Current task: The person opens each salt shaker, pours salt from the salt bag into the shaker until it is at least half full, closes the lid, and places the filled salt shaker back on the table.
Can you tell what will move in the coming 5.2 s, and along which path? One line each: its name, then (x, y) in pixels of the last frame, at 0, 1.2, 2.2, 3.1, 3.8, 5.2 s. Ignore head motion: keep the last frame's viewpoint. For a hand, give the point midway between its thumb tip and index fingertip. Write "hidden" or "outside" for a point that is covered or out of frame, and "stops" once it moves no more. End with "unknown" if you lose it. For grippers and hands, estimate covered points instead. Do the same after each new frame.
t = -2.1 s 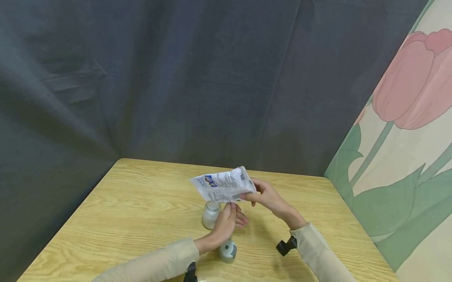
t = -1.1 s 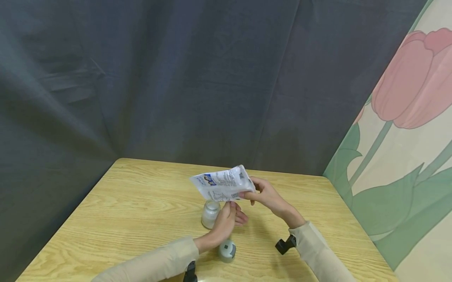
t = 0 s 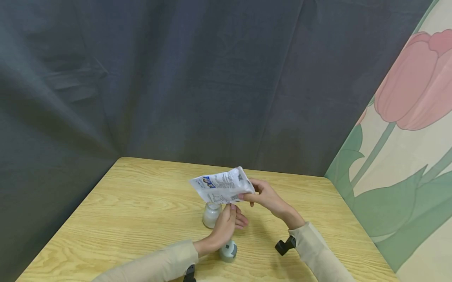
white printed salt bag: (223, 186) (231, 188) (240, 192) (245, 193) (245, 193) (255, 201)
right hand: (243, 191) (249, 197) (251, 202) (253, 205) (263, 201) (262, 211)

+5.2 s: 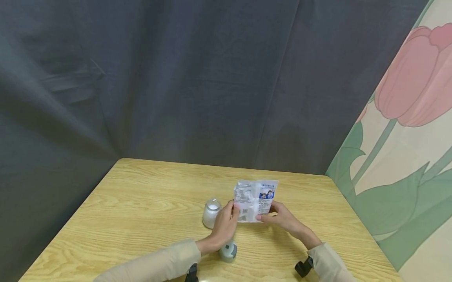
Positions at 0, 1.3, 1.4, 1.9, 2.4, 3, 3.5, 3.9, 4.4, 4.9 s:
white printed salt bag: (254, 201) (258, 211) (258, 211) (257, 213) (257, 210) stops
left hand: (245, 205) (248, 219) (248, 219) (246, 219) (245, 214) (244, 214) (243, 211) (241, 205) (240, 201) (237, 197)
right hand: (262, 211) (264, 218) (264, 218) (263, 217) (265, 220) (265, 220) (268, 218) (274, 217) (282, 219) (278, 225)

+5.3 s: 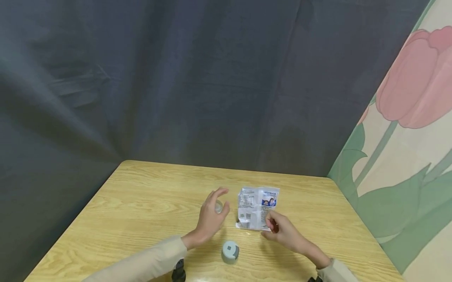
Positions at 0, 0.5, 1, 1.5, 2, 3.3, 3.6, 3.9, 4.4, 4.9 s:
pale blue-grey shaker lid: (230, 251) (230, 251) (230, 251) (230, 251) (230, 251) (229, 231) (229, 225) (230, 218) (223, 207) (216, 203)
left hand: (233, 196) (228, 199) (227, 203) (224, 206) stops
right hand: (271, 230) (257, 237) (238, 245) (231, 251) (231, 254) (230, 230) (229, 224) (231, 217) (226, 205) (220, 202)

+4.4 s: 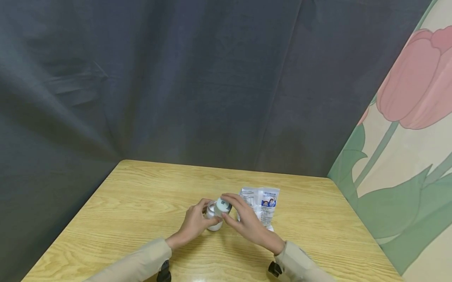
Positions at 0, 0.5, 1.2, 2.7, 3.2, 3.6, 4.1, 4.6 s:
right hand: (226, 206) (220, 203) (218, 204) (219, 202) stops

